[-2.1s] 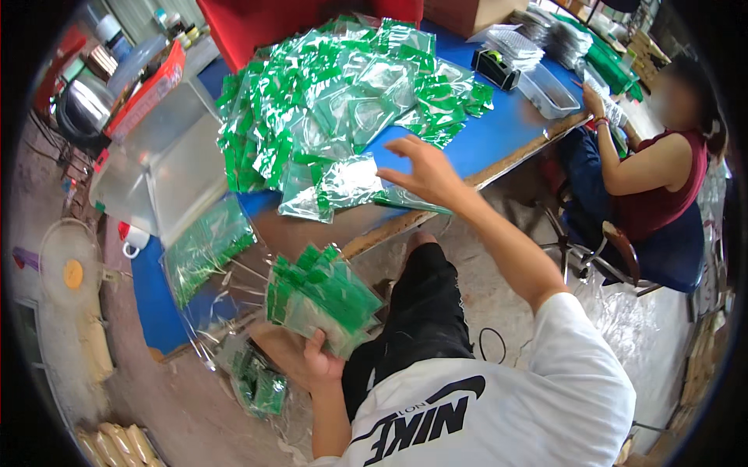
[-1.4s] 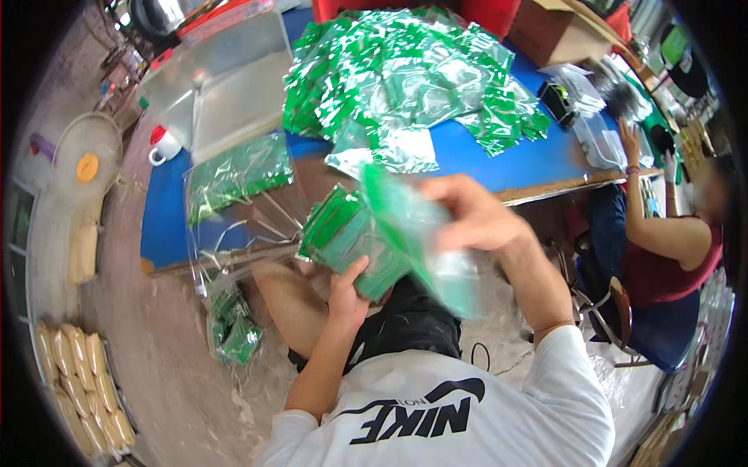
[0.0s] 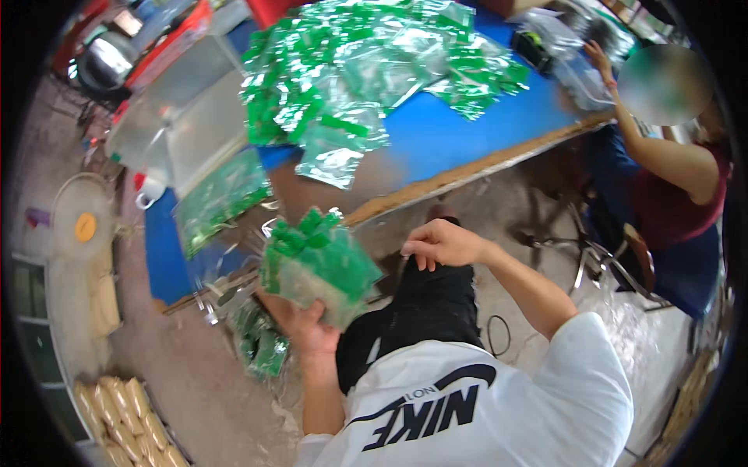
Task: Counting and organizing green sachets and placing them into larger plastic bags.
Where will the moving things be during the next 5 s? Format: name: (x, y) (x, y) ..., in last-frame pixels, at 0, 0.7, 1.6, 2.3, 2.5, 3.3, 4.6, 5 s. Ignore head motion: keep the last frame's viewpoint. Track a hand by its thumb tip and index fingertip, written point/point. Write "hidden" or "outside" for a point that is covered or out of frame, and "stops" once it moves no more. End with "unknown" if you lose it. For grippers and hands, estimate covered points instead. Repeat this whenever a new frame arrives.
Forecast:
stack of green sachets: (318, 266) (311, 252) (291, 180) (294, 173) (295, 176) (296, 308) (285, 163) (320, 230)
large clear plastic bag: (229, 222) (229, 222) (229, 222) (229, 222) (229, 222) (229, 222) (234, 228) (255, 228)
left hand: (319, 305)/(271, 273) (340, 280)/(315, 248) (316, 208)/(268, 172) (322, 221)/(292, 176) (322, 216)/(299, 184) (257, 282)/(291, 238) (245, 278)/(242, 273) (267, 243)/(265, 241)
right hand: (409, 237)/(409, 240) (358, 233)/(366, 166) (319, 219)/(314, 156) (322, 218)/(313, 158) (323, 214)/(319, 160) (330, 266)/(301, 294) (300, 178)/(315, 130) (332, 225)/(321, 201)

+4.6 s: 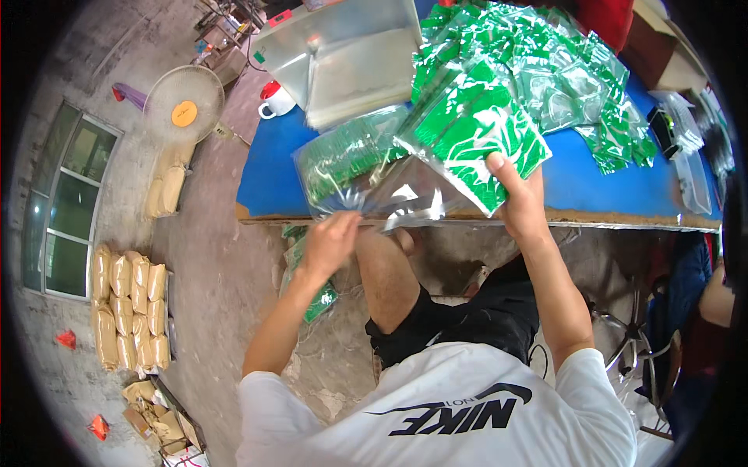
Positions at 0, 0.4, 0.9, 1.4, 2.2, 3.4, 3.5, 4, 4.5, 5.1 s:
stack of green sachets: (479, 138) (469, 209) (429, 180) (393, 179) (355, 186) (330, 150) stops
large clear plastic bag: (368, 169) (397, 179) (388, 179) (393, 179) (378, 183) (334, 172) stops
stack of green sachets: hidden hidden hidden hidden hidden (460, 180) (465, 181) (448, 208) (433, 210) (423, 228)
left hand: (357, 220)/(357, 213) (404, 198)/(402, 195) (443, 197)/(442, 193) (322, 161)/(319, 155) (323, 175)/(319, 149) (433, 236)/(448, 242) (422, 225)/(445, 233) (453, 232)/(453, 225) (434, 235)/(430, 223) (424, 251)/(417, 232)
right hand: (486, 158)/(501, 122) (481, 210)/(473, 184) (436, 181)/(437, 174) (389, 151)/(408, 151) (365, 187)/(398, 162) (457, 171)/(473, 138) (472, 174)/(486, 140) (490, 220)/(492, 189) (471, 196)/(456, 185) (515, 101)/(538, 70)

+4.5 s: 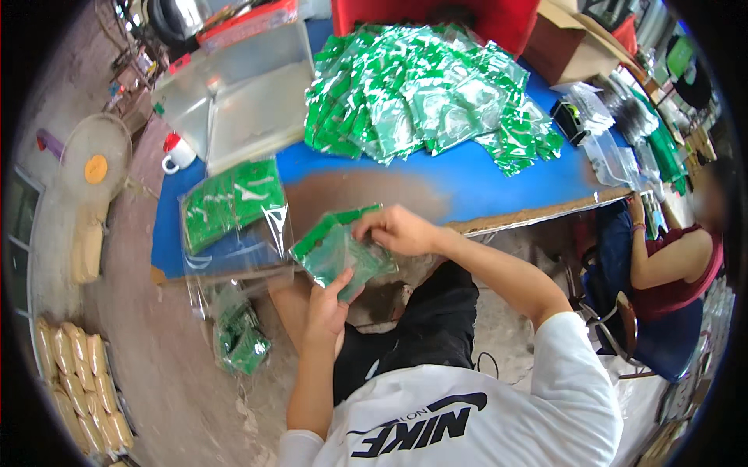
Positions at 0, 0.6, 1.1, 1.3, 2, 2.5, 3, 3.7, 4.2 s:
stack of green sachets: (341, 249) (336, 267) (336, 265) (342, 266) (365, 268) (362, 262) (358, 263) (349, 279) (353, 281)
left hand: (347, 272)/(342, 261) (341, 289)/(331, 271) (347, 285)/(337, 270) (353, 285)/(344, 269) (367, 288)/(366, 273) (368, 273)/(361, 260) (373, 279)/(362, 259) (362, 297)/(352, 276) (365, 300)/(354, 280)
right hand: (376, 228)/(360, 220) (412, 124)/(434, 89) (429, 124)/(443, 107) (447, 163)/(459, 144) (448, 186)/(446, 179) (408, 184)/(416, 168) (398, 229)/(397, 211) (359, 188)/(362, 166) (369, 161)/(376, 158)

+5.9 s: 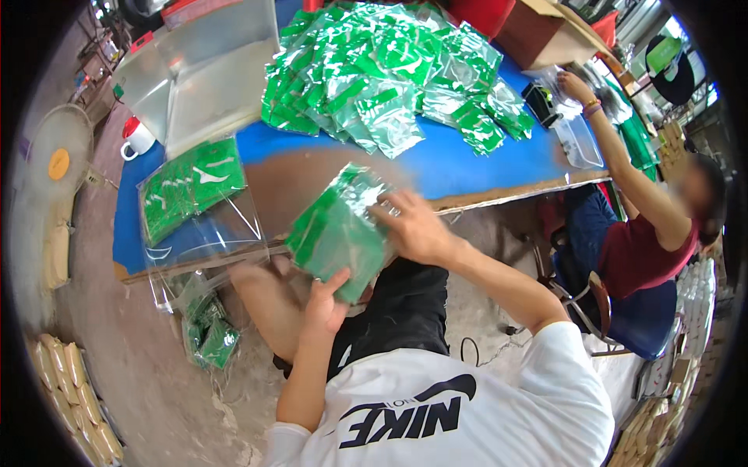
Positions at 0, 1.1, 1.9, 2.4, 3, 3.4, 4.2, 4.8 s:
stack of green sachets: (337, 237) (321, 237) (321, 230) (328, 241) (312, 236) (309, 248) (289, 248) (282, 247)
left hand: (345, 269)/(337, 248) (334, 268)/(311, 239) (328, 261)/(311, 238) (326, 271)/(322, 250) (320, 266)/(313, 246) (314, 279)/(312, 254) (290, 295)/(275, 264) (280, 295)/(263, 267)
right hand: (395, 223)/(382, 200) (389, 110)/(395, 86) (403, 124)/(411, 102) (430, 170)/(425, 161) (367, 229)/(354, 208) (365, 228)/(359, 202) (379, 244)/(360, 184) (348, 229)/(343, 182)

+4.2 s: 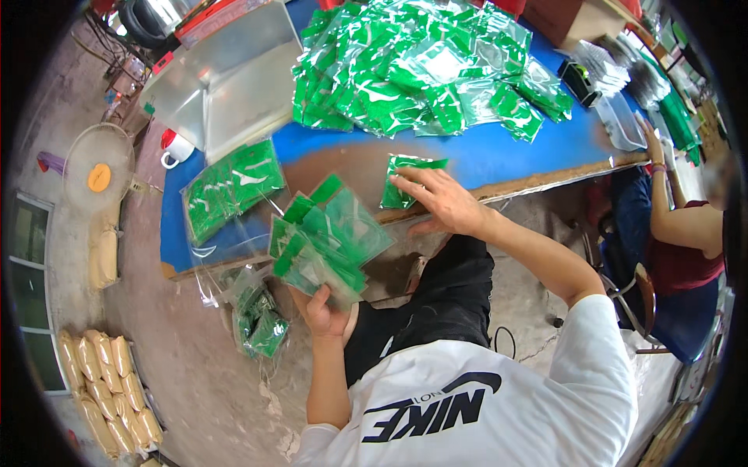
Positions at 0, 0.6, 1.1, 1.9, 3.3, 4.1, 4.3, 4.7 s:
stack of green sachets: (327, 242) (321, 241) (324, 215) (352, 161) (296, 206) (336, 240) (346, 238) (328, 253)
left hand: (328, 287)/(314, 257) (319, 287)/(303, 260) (326, 263)/(337, 224) (355, 189)/(295, 139) (311, 228)/(302, 199) (345, 264)/(335, 241) (360, 262)/(343, 235) (341, 290)/(320, 252)
right hand: (417, 234)/(393, 175) (384, 220)/(377, 174) (380, 190)/(389, 168) (364, 185)/(373, 130) (409, 124)/(419, 75) (435, 107)/(434, 96) (418, 211)/(415, 185) (406, 222)/(392, 191)

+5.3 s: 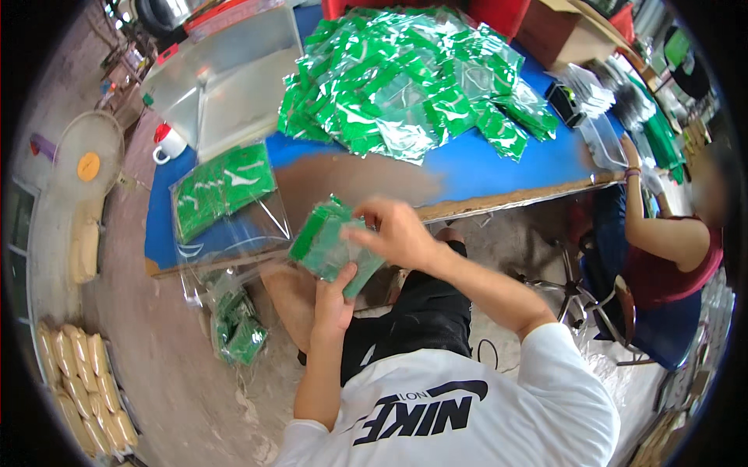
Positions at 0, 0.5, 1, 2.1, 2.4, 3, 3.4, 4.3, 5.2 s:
stack of green sachets: (335, 245) (338, 243) (325, 248) (321, 269) (318, 250) (317, 255) (317, 245) (332, 234) (315, 186)
left hand: (344, 268)/(338, 246) (343, 277)/(330, 250) (329, 280)/(326, 253) (312, 305)/(293, 270) (313, 287)/(321, 248) (313, 300)/(310, 256) (314, 282)/(319, 249) (335, 278)/(342, 234) (327, 213)/(274, 155)
right hand: (355, 228)/(365, 199) (379, 170)/(382, 145) (369, 217)/(362, 196) (365, 225)/(363, 184) (363, 217)/(363, 221) (375, 148)/(375, 144) (375, 185)/(383, 178) (395, 203)/(396, 203) (334, 222)/(338, 152)

